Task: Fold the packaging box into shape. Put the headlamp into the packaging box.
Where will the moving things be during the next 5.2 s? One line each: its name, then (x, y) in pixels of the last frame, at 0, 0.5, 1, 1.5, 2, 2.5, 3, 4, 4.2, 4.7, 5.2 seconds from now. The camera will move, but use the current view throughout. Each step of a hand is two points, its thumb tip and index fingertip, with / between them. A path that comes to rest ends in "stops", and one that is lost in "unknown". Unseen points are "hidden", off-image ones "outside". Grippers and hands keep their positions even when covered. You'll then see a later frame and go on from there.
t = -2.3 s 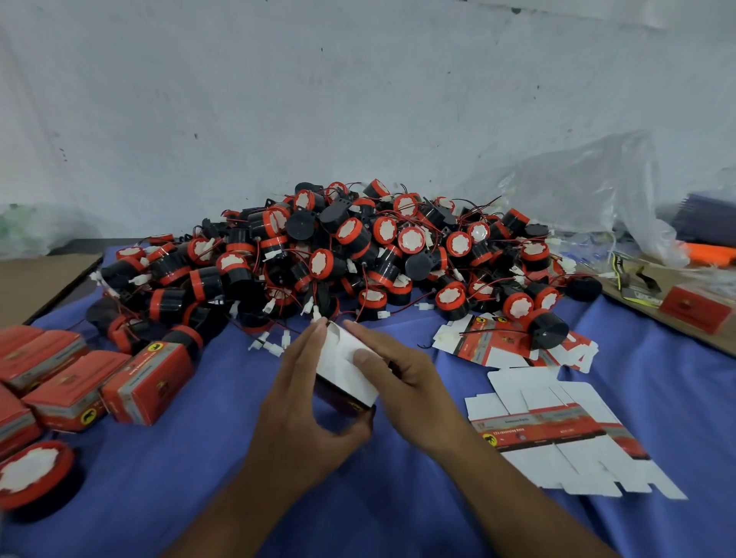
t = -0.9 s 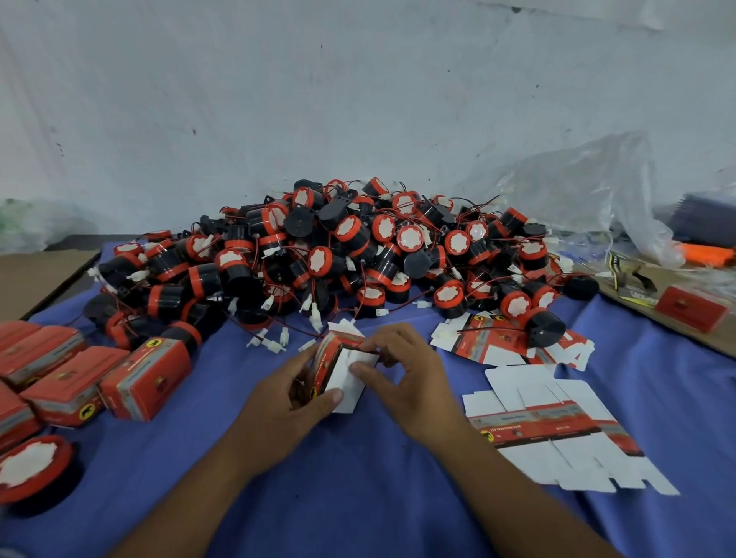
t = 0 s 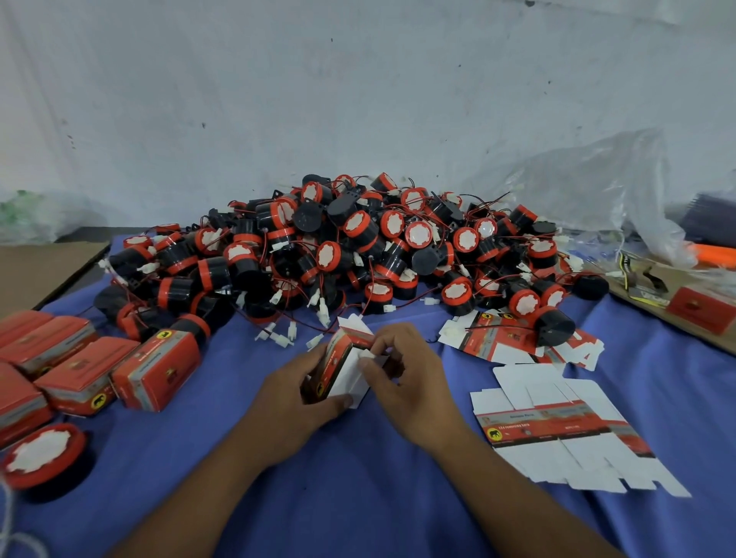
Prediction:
red and white packaging box: (343, 366) (361, 369) (352, 365) (361, 372) (364, 375) (355, 386) (353, 383) (356, 392) (349, 396) (349, 379) (354, 372)
red and black headlamp: (553, 327) (553, 327) (553, 327) (550, 311) (536, 327) (378, 345) (367, 354) (365, 378) (353, 380) hidden hidden
left hand: (355, 395)/(351, 348) (355, 400)/(352, 352) (345, 391)/(329, 354) (339, 397)/(340, 362) (341, 400)/(334, 351) (348, 404)/(348, 354) (337, 370)/(361, 366) (344, 382)/(338, 381) (341, 370)/(320, 366) (328, 371)/(308, 353) (332, 365)/(333, 378)
right hand: (363, 357)/(374, 360) (372, 391)/(376, 342) (356, 392)/(381, 348) (523, 306)/(553, 287) (513, 339)/(528, 341) (354, 373)/(375, 345) (358, 370)/(360, 353) (369, 334)/(357, 356) (357, 349)/(336, 354) (346, 381)/(345, 388) (336, 394)/(343, 404)

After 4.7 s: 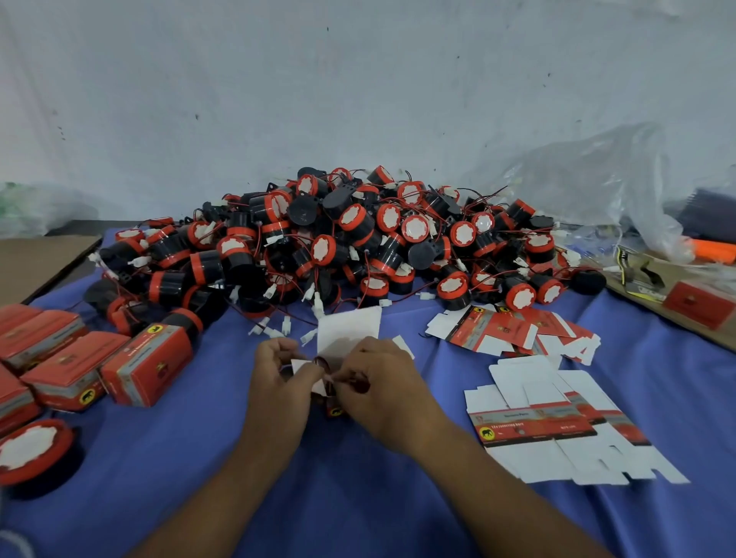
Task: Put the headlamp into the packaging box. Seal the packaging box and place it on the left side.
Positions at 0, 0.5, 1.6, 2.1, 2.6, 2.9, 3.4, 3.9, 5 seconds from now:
red and white packaging box: (343, 374) (349, 367) (353, 362) (356, 381) (355, 385) (359, 391) (356, 392) (352, 383) (166, 335)
red and white packaging box: (486, 330) (486, 330) (486, 330) (486, 330) (486, 330) (486, 330) (486, 330) (486, 330) (477, 312)
left hand: (322, 366)/(301, 347) (326, 360)/(327, 373) (340, 365)/(346, 352) (330, 369)/(317, 338) (343, 385)/(346, 355) (343, 381)/(352, 355) (336, 378)/(348, 352) (342, 403)/(350, 355) (184, 370)/(153, 335)
right hand: (340, 377)/(338, 383) (329, 389)/(336, 399) (342, 394)/(346, 402) (363, 354)/(361, 339) (358, 381)/(347, 356) (362, 377)/(352, 356) (362, 376)/(346, 355) (358, 389)/(346, 345) (495, 335)/(489, 335)

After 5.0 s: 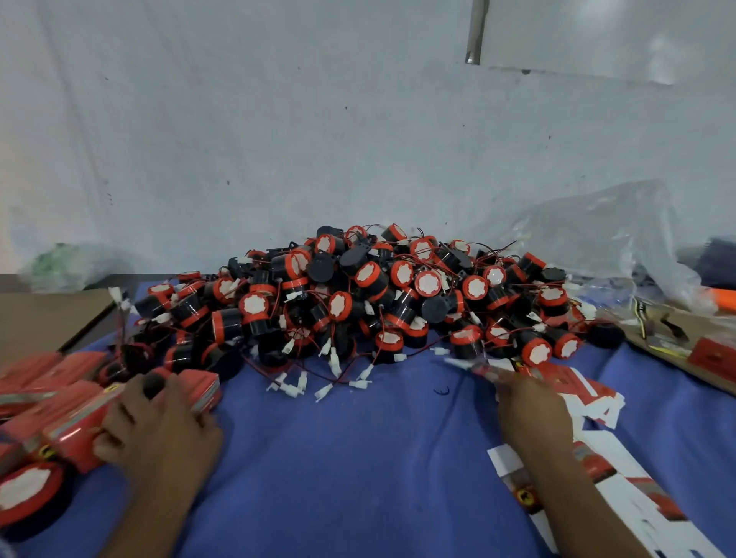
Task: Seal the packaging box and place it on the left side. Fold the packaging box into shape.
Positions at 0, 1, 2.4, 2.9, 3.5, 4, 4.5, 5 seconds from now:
red and white packaging box: (492, 372) (394, 458) (364, 444) (413, 470) (369, 420) (377, 429) (376, 440) (392, 452)
left hand: (204, 427)/(178, 391) (389, 450)/(383, 391) (368, 425)/(349, 385) (406, 480)/(379, 401) (350, 415)/(328, 372) (354, 431)/(363, 413) (361, 434)/(349, 400) (412, 474)/(373, 446)
right hand: (512, 393)/(507, 393) (363, 435)/(365, 377) (375, 424)/(375, 406) (398, 416)/(363, 385) (371, 414)/(378, 365) (395, 421)/(377, 404) (395, 404)/(372, 401) (398, 397)/(388, 411)

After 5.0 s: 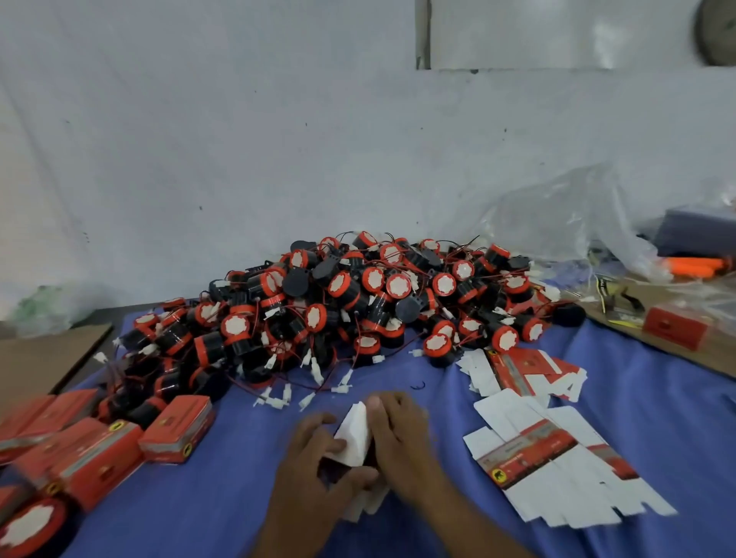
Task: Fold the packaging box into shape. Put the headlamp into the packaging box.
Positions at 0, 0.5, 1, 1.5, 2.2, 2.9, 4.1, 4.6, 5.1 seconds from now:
red and white packaging box: (355, 451) (362, 459) (358, 447) (340, 418) (331, 425) (338, 422) (344, 426) (339, 423) (342, 430)
red and black headlamp: (438, 350) (438, 350) (438, 350) (438, 350) (438, 350) (438, 350) (438, 350) (428, 343) (353, 403)
left hand: (382, 467)/(349, 446) (378, 478)/(351, 412) (370, 466)/(345, 404) (349, 428)/(325, 378) (346, 438)/(316, 391) (333, 431)/(324, 382) (333, 451)/(320, 418) (328, 448)/(313, 406) (330, 450)/(316, 405)
right hand: (368, 400)/(360, 413) (345, 433)/(350, 399) (348, 433)/(340, 416) (335, 403)/(336, 383) (334, 397)/(331, 372) (331, 414)/(328, 391) (380, 358)/(393, 343) (410, 346)/(427, 331) (376, 413)/(344, 403)

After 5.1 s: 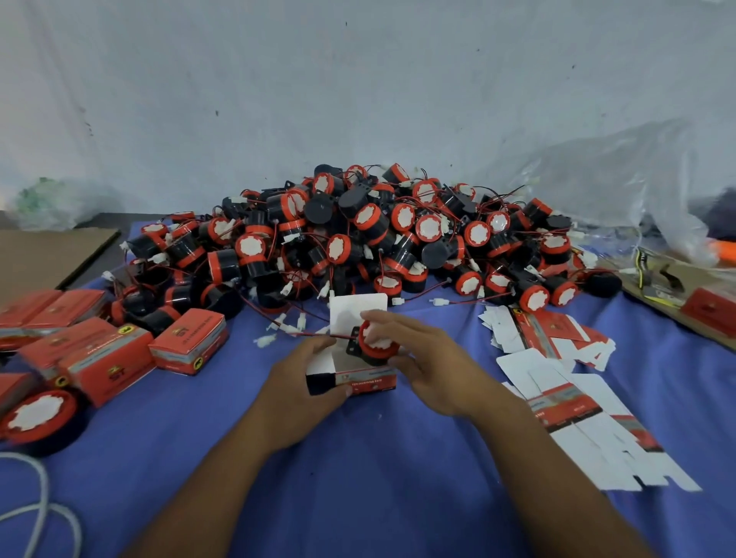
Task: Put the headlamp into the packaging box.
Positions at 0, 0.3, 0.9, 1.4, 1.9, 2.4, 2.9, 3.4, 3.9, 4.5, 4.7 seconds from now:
red and white packaging box: (361, 366) (360, 368) (360, 364) (361, 363) (367, 371) (367, 370) (361, 374) (362, 364) (376, 370) (375, 373) (377, 377)
red and black headlamp: (376, 341) (377, 335) (370, 339) (369, 351) (375, 364) hidden hidden hidden (383, 360) hidden hidden
left hand: (347, 383)/(335, 337) (348, 386)/(338, 345) (334, 355)/(325, 325) (346, 351)/(352, 351) (352, 354)/(340, 329) (371, 359)/(344, 327) (350, 357)/(349, 349) (335, 359)/(337, 337) (353, 359)/(357, 362) (354, 366)/(369, 347) (358, 370)/(369, 347)
right hand: (399, 354)/(368, 339) (378, 346)/(367, 332) (370, 351)/(365, 341) (364, 348)/(369, 353) (372, 340)/(385, 356) (364, 336)/(374, 340) (355, 341)/(358, 347) (340, 372)/(344, 380) (427, 346)/(419, 314) (382, 368)/(367, 345) (377, 374)/(368, 341)

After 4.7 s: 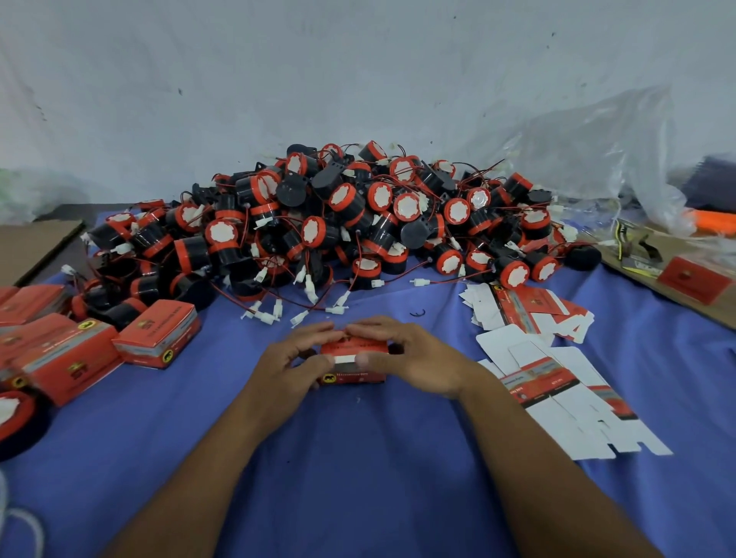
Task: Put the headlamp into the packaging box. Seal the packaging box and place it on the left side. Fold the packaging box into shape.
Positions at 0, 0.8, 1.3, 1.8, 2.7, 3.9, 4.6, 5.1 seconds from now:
red and white packaging box: (353, 360) (351, 358) (348, 363) (342, 349) (342, 341) (119, 301) (119, 312) (119, 312)
red and white packaging box: (531, 384) (531, 384) (531, 384) (531, 384) (531, 384) (535, 391) (388, 355) (328, 364)
left hand: (333, 355)/(344, 331) (343, 364)/(337, 318) (338, 357)/(338, 322) (322, 353)/(325, 335) (326, 358)/(337, 328) (154, 347)/(111, 286) (378, 343)/(392, 331) (314, 324)/(353, 318)
right hand: (353, 358)/(344, 325) (357, 337)/(347, 324) (351, 348)/(336, 330) (343, 347)/(331, 316) (352, 345)/(356, 345) (497, 355)/(535, 340) (385, 294)/(403, 256) (346, 314)/(352, 299)

